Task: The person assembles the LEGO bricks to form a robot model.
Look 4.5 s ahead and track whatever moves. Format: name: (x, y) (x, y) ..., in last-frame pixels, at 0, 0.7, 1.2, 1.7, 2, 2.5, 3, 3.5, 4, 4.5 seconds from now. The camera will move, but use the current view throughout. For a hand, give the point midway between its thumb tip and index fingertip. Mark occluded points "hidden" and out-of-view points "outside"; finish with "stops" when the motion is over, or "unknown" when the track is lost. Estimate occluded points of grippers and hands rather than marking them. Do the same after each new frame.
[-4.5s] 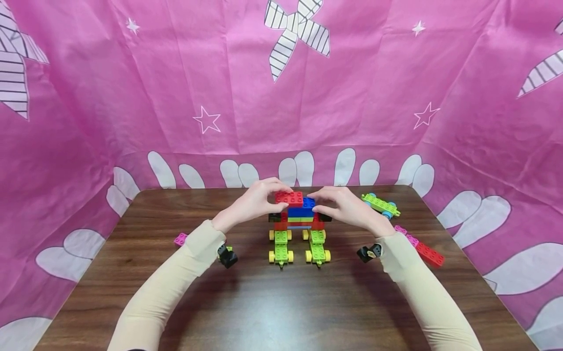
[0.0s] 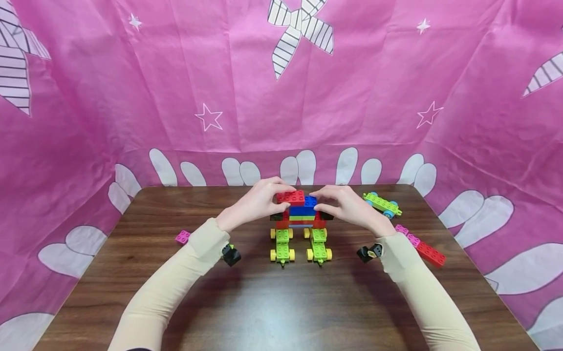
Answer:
left hand: (299, 199) (300, 198) (301, 198) (300, 199) (293, 198) (284, 199) stops
right hand: (318, 204) (318, 204) (318, 204) (318, 204) (318, 204) (320, 204) (355, 204) (398, 211) (434, 238) (437, 256)

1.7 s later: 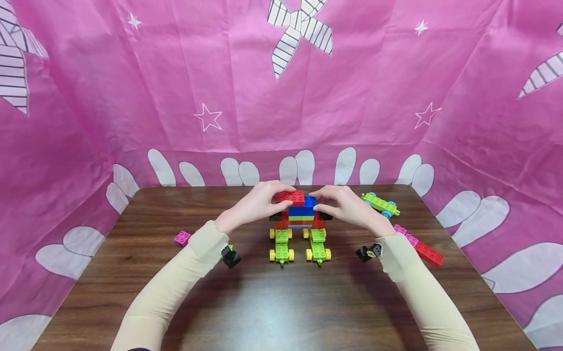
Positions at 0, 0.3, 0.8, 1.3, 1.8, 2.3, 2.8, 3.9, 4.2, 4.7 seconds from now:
red 2x4 building brick: (429, 253) (429, 253) (429, 253) (429, 253) (429, 253) (429, 253) (424, 252) (426, 232) (407, 218) (378, 204)
left hand: (300, 199) (292, 198) (284, 199) stops
right hand: (318, 204) (317, 204) (319, 204) (354, 204) (397, 211) (432, 238) (435, 255) (437, 237) (419, 223) (389, 208)

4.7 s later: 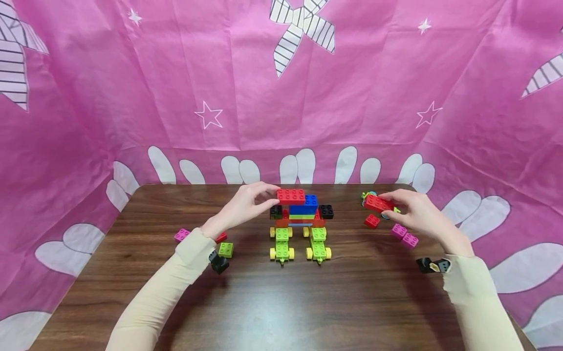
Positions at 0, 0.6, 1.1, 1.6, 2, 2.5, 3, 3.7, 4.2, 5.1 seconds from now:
red 2x4 building brick: (380, 204) (353, 197) (338, 192) (326, 194) (322, 194) (319, 194) stops
right hand: (390, 207) (363, 200) (346, 195) (335, 197) (329, 197) (326, 197) (325, 198) (321, 198) stops

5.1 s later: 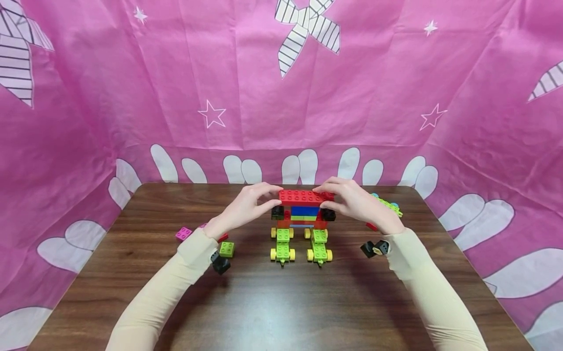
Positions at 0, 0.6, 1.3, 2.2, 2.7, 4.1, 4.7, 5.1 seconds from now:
red 2x4 building brick: (223, 237) (223, 237) (223, 237) (223, 237) (223, 237) (236, 223) stops
left hand: (287, 198) (287, 199) (287, 199) (259, 215) (230, 230) (243, 226) (232, 224) (231, 221)
right hand: (322, 201) (322, 201) (331, 201) stops

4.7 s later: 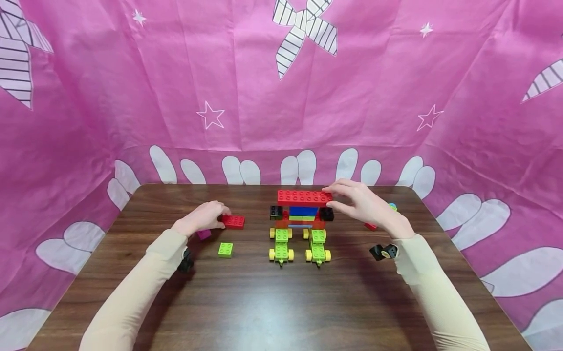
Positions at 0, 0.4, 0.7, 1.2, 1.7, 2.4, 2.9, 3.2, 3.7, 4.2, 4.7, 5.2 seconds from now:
red 2x4 building brick: (232, 221) (233, 219) (232, 215) (239, 196) (265, 180) (299, 183) (307, 188) stops
left hand: (230, 225) (230, 221) (230, 215) (236, 197) (262, 182) (296, 184) (304, 189) stops
right hand: (332, 201) (333, 201) (333, 201) (333, 201) (334, 201) (334, 202) (334, 202) (334, 201) (334, 200) (328, 195) (322, 194) (322, 194)

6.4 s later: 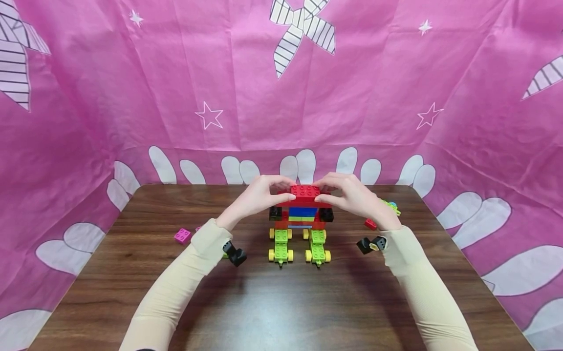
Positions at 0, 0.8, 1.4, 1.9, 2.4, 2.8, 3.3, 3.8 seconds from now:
left hand: (301, 193) (301, 193) (302, 192) (302, 193) (302, 193) (301, 193) (300, 192) (288, 190)

